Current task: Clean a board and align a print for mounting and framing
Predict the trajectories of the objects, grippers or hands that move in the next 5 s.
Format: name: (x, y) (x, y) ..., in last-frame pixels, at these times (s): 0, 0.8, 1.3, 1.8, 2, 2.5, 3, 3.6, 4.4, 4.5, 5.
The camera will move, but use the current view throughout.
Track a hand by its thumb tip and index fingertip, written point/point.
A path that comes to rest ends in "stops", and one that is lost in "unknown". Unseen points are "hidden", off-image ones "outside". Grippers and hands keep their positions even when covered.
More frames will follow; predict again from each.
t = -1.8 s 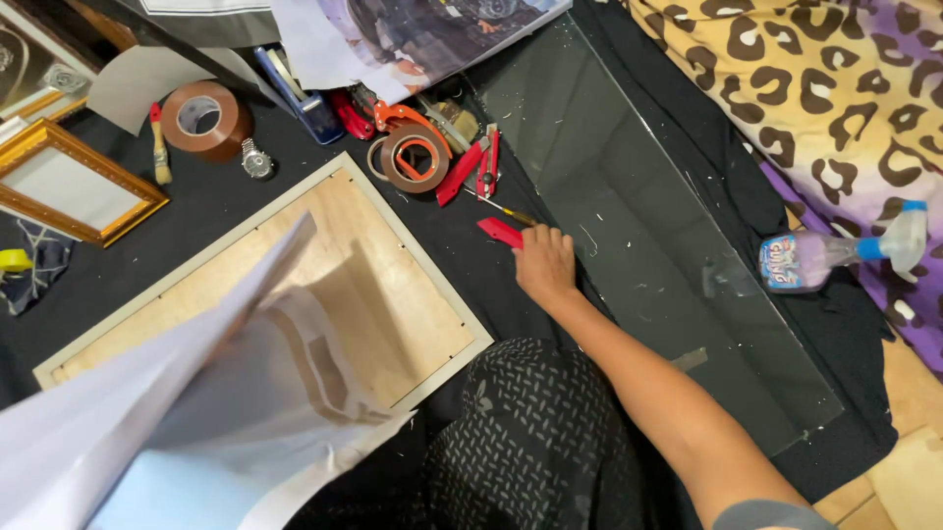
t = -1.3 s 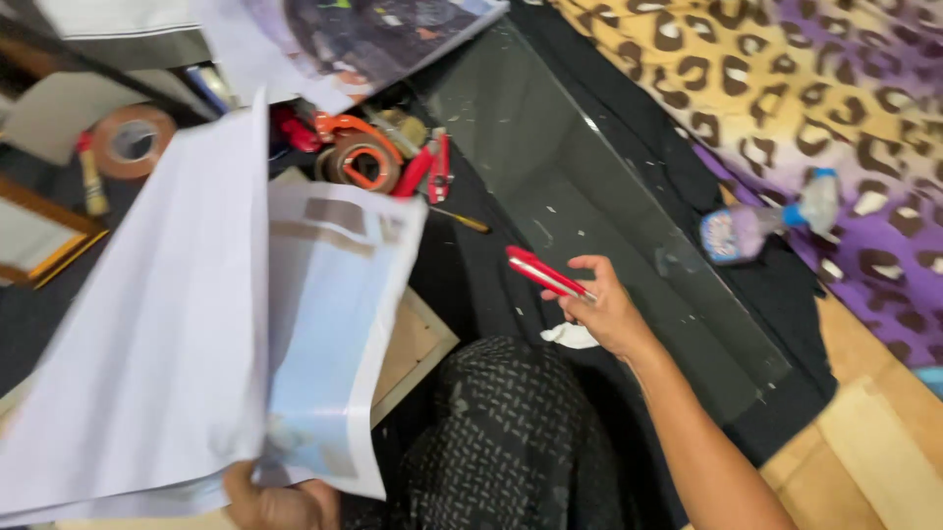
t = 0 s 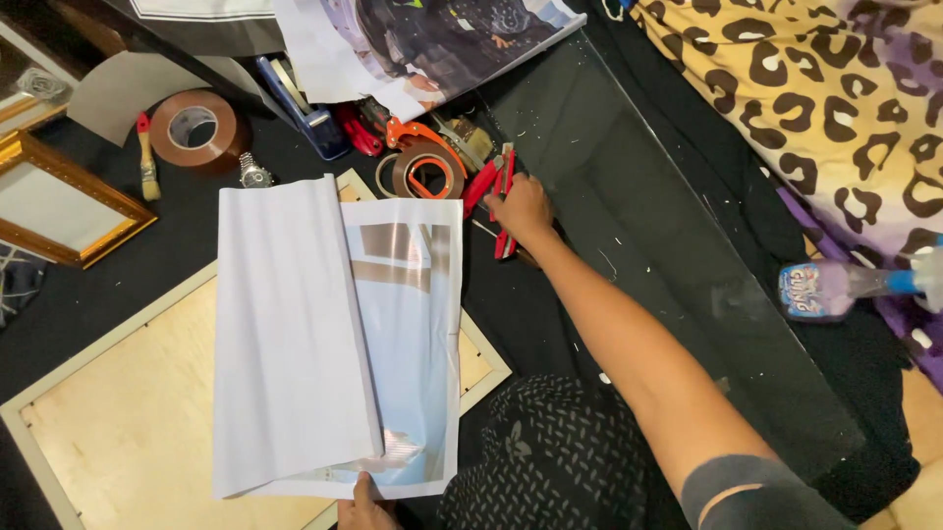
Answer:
red utility knife with silver tip: (505, 240) (505, 240) (505, 240) (505, 240) (505, 240) (505, 240) (523, 219) (641, 382) (704, 415) (706, 416) (708, 424)
red utility knife with rusty blade: (505, 174) (624, 288) (657, 332) (646, 331) (639, 333) (555, 344) (501, 354) (533, 458) (596, 487) (598, 488) (598, 499)
left hand: (359, 479)/(364, 471) (361, 474)/(356, 464) (357, 474)/(356, 465) (358, 472)/(339, 485) (379, 463)/(329, 508) (548, 343)/(538, 316) (505, 351)/(518, 339) (523, 449)/(540, 396) (557, 474)/(580, 426) (558, 478)/(582, 430) (559, 480)/(586, 438)
right hand: (489, 199)/(513, 192) (636, 303)/(623, 303) (659, 345)/(648, 352) (657, 343)/(642, 349) (651, 343)/(639, 351) (568, 334)/(544, 336) (522, 248)/(539, 233) (656, 369)/(640, 361) (692, 401)/(668, 374) (695, 403)/(667, 376) (701, 412)/(671, 385)

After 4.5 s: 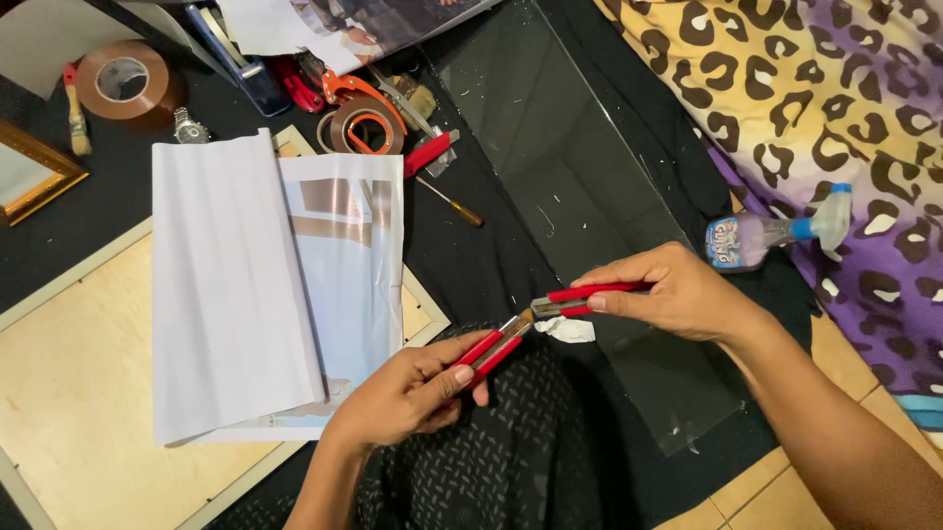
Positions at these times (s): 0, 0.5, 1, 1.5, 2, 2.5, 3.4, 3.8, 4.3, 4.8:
red utility knife with silver tip: (592, 297) (593, 303) (590, 311) (587, 309) (586, 308) (574, 309) (542, 297) (533, 274) (522, 270) (484, 174)
red utility knife with rusty blade: (488, 350) (489, 361) (486, 371) (485, 367) (483, 367) (482, 361) (463, 312) (445, 321) (434, 311) (410, 309)
left hand: (472, 370)/(500, 335) (474, 373)/(504, 342) (482, 385)/(510, 364) (476, 394)/(502, 352) (470, 391)/(500, 354) (460, 389)/(498, 348) (450, 324)/(471, 300) (443, 350)/(451, 309) (430, 331)/(437, 305) (420, 331)/(416, 307)
right hand: (600, 307)/(579, 286) (604, 314)/(581, 294) (603, 323)/(578, 311) (592, 319)/(573, 307) (592, 316)/(573, 307) (579, 312)/(561, 306) (535, 286)/(524, 292) (535, 270)/(532, 257) (525, 267)/(522, 253) (492, 184)/(491, 161)

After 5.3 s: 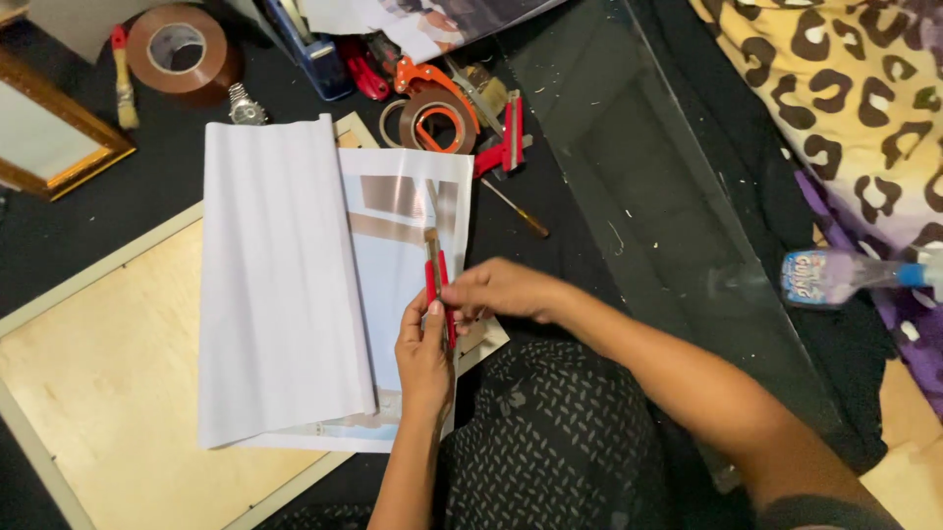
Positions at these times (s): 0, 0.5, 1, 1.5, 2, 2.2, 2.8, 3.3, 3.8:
folded photo print: (332, 287) (332, 287) (326, 286) (320, 292) (319, 269) (307, 249) (655, 165) (546, 198) (512, 192)
red utility knife with rusty blade: (439, 289) (517, 292) (479, 276) (633, 260) (599, 238) (597, 234) (645, 233) (685, 232) (616, 325)
left hand: (435, 305)/(434, 290) (442, 356)/(412, 330) (217, 386)/(208, 390) (230, 384)/(200, 381) (210, 356)/(192, 337) (202, 344)/(179, 311) (614, 182)/(629, 76) (461, 264)/(448, 251) (415, 344)/(380, 311)
right hand: (446, 295)/(451, 311) (499, 294)/(486, 300) (458, 288)/(456, 288) (624, 268)/(616, 262) (583, 241)/(601, 243) (595, 246)/(602, 249) (574, 257)/(551, 257) (651, 240)/(663, 239) (600, 331)/(615, 320)

